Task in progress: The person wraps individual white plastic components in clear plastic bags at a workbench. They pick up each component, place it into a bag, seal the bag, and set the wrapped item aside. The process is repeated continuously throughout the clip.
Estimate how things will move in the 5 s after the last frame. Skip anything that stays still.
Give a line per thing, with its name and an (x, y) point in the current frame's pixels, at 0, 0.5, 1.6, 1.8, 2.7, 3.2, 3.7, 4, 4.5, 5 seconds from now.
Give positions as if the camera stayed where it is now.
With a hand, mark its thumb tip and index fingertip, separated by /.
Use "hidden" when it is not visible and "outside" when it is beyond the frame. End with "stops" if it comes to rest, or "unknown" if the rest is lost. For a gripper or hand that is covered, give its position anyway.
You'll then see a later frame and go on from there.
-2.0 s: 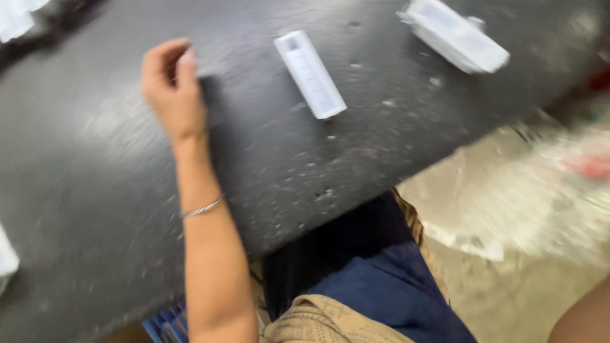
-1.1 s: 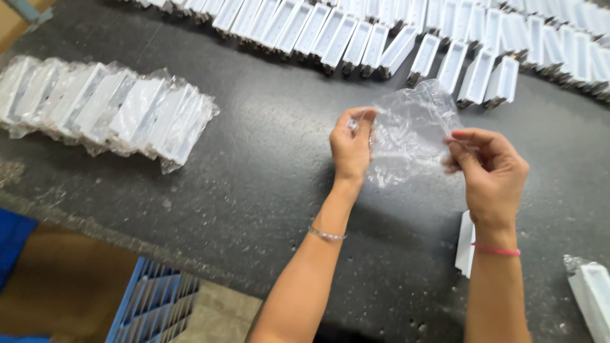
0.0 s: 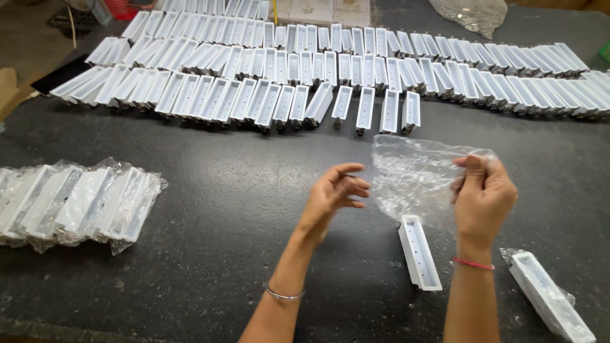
clear plastic bag: (419, 179) (204, 241) hidden hidden hidden hidden hidden hidden hidden hidden
left hand: (346, 182)/(354, 173) (150, 214)/(170, 212) unknown
right hand: (467, 152)/(452, 164) (253, 206)/(251, 228) unknown

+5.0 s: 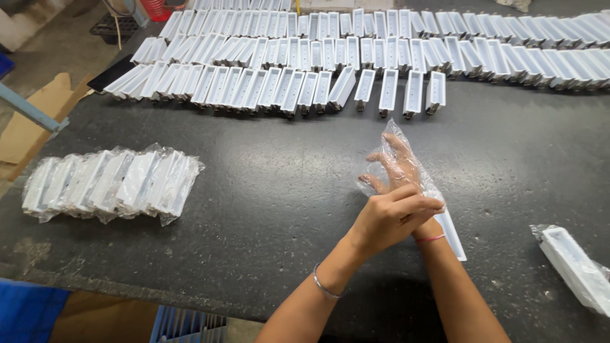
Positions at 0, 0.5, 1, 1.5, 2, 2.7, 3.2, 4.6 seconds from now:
clear plastic bag: (400, 171) (409, 172) (360, 167) (313, 171) (317, 186) (337, 189) (378, 212) (444, 228)
white plastic component: (451, 232) (451, 232) (451, 232) (451, 232) (451, 232) (435, 228) (403, 227) (379, 192)
left hand: (431, 209)/(437, 199) (360, 149)/(352, 144) (320, 145)/(314, 147) (277, 154)/(265, 150) (310, 166)/(299, 150) (376, 199)/(377, 180) (419, 225)/(418, 205) (412, 235)/(405, 215)
right hand: (361, 180)/(372, 154) (364, 183)/(405, 122) (343, 200)/(348, 152) (335, 204)/(337, 169) (330, 228)/(334, 182) (425, 239)/(431, 196) (440, 246)/(431, 238) (446, 258)/(440, 228)

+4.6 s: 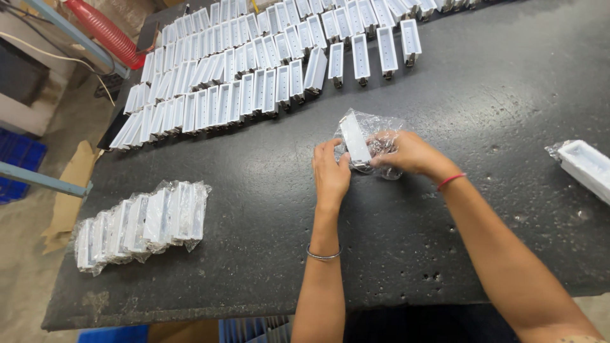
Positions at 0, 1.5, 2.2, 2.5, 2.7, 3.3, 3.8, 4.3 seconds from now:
clear plastic bag: (370, 141) (407, 204) (387, 196) (391, 198) (399, 219) (409, 157) (399, 186) (428, 172)
white plastic component: (356, 141) (376, 204) (381, 185) (397, 184) (398, 198) (401, 159) (387, 181) (393, 176)
left hand: (346, 156)/(337, 141) (412, 181)/(403, 170) (325, 163)/(328, 170) (334, 166)/(328, 152) (376, 180)/(369, 163) (404, 183)/(386, 160) (376, 166)/(368, 165) (422, 174)/(399, 145)
right hand: (374, 164)/(369, 142) (410, 161)/(406, 158) (409, 184)/(397, 177) (410, 176)/(399, 177) (406, 191)/(391, 188) (437, 147)/(423, 144) (420, 175)/(404, 166) (442, 164)/(418, 154)

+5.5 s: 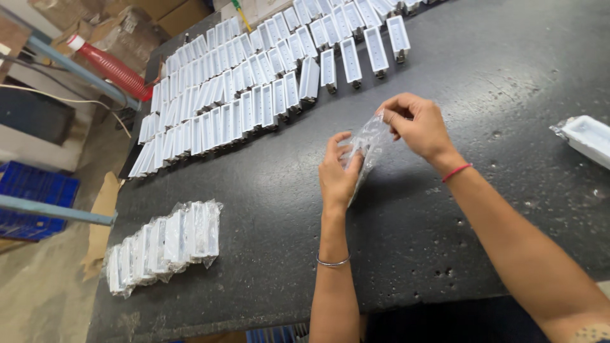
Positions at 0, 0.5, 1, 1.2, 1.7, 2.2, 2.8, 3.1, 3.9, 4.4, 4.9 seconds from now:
clear plastic bag: (366, 152) (361, 171) (368, 160) (376, 154) (384, 160) (378, 160) (370, 170) (362, 167) (339, 172) (366, 182) (333, 228)
white plastic component: (359, 167) (358, 182) (366, 172) (374, 167) (380, 170) (376, 166) (369, 174) (361, 170) (338, 175) (366, 184) (333, 228)
left hand: (362, 152)/(347, 134) (360, 163)/(346, 150) (367, 164)/(353, 140) (372, 164)/(363, 141) (375, 165)/(379, 142) (371, 158)/(374, 140) (367, 166)/(369, 150) (359, 169)/(361, 150) (342, 172)/(336, 155) (372, 191)/(357, 165) (344, 207)/(345, 190)
right hand: (377, 117)/(376, 117) (374, 155)/(365, 143) (377, 146)/(364, 143) (382, 143)/(371, 144) (384, 145)/(380, 144) (390, 141)/(379, 145) (380, 154)/(369, 152) (370, 153)/(362, 151) (348, 166)/(344, 160) (368, 174)/(367, 166) (440, 141)/(435, 145)

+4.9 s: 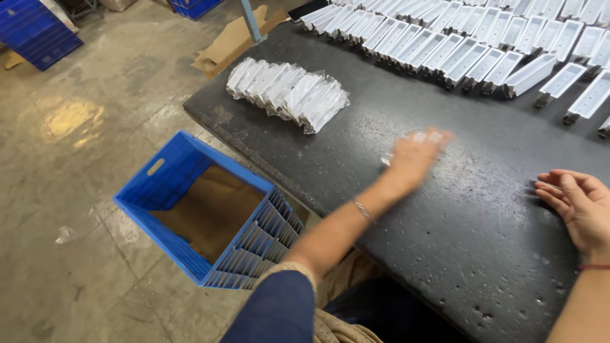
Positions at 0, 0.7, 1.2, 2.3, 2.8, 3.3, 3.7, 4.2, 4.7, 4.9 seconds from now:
clear plastic bag: (412, 148) (333, 133) (368, 79) stops
white plastic component: (412, 148) (333, 133) (368, 79) stops
bagged white plastic component: (609, 276) (609, 276) (609, 276) (529, 252) (567, 184) (396, 117) (369, 110) stops
left hand: (431, 147)/(447, 135) (380, 147)/(384, 121) (491, 193)/(493, 165) (546, 235)/(553, 201) (602, 219)/(598, 202) (430, 126)/(439, 112) (521, 173)/(531, 148) (603, 151)/(609, 123) (595, 63)/(602, 60) (593, 55)/(599, 55)
right hand: (568, 176)/(556, 177) (532, 207)/(526, 205) (514, 186)/(509, 182) (570, 273)/(575, 267) outside unknown

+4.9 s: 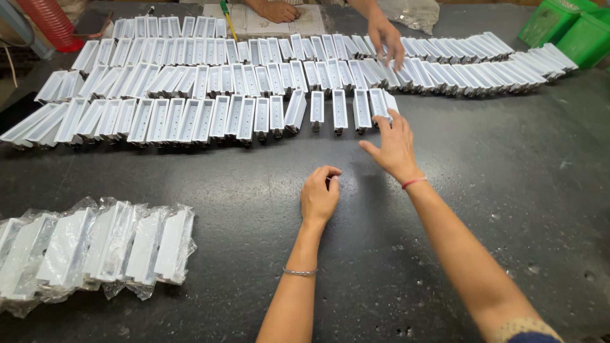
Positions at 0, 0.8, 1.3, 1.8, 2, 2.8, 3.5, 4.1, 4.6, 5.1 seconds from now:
white plastic component: (391, 103) (394, 97) (402, 93) (399, 94) (396, 90) (397, 96) (492, 216) (535, 221) (535, 221) hidden
white plastic component: (378, 105) (378, 105) (378, 105) (378, 105) (378, 105) (387, 100) (469, 215) (511, 227) (511, 227) hidden
white plastic component: (362, 109) (362, 109) (362, 109) (362, 109) (362, 109) (374, 105) (469, 240) outside outside outside
bagged white plastic component: hidden hidden (546, 239) (546, 239) (546, 239) (546, 239) (546, 239) (546, 239) outside hidden
left hand: (334, 177)/(336, 174) (342, 161)/(344, 158) (344, 158)/(346, 155) (344, 159)/(347, 157) (346, 159)/(349, 157) (343, 166)/(345, 163) (347, 206)/(350, 201) (401, 226)/(403, 220) (449, 230)/(452, 224) outside/(595, 238)
right hand: (363, 145)/(375, 119) (388, 120)/(396, 103) (409, 106)/(415, 99) (407, 109)/(409, 108) (400, 100)/(408, 88) (383, 126)/(387, 117) (508, 280)/(507, 269) outside outside unknown

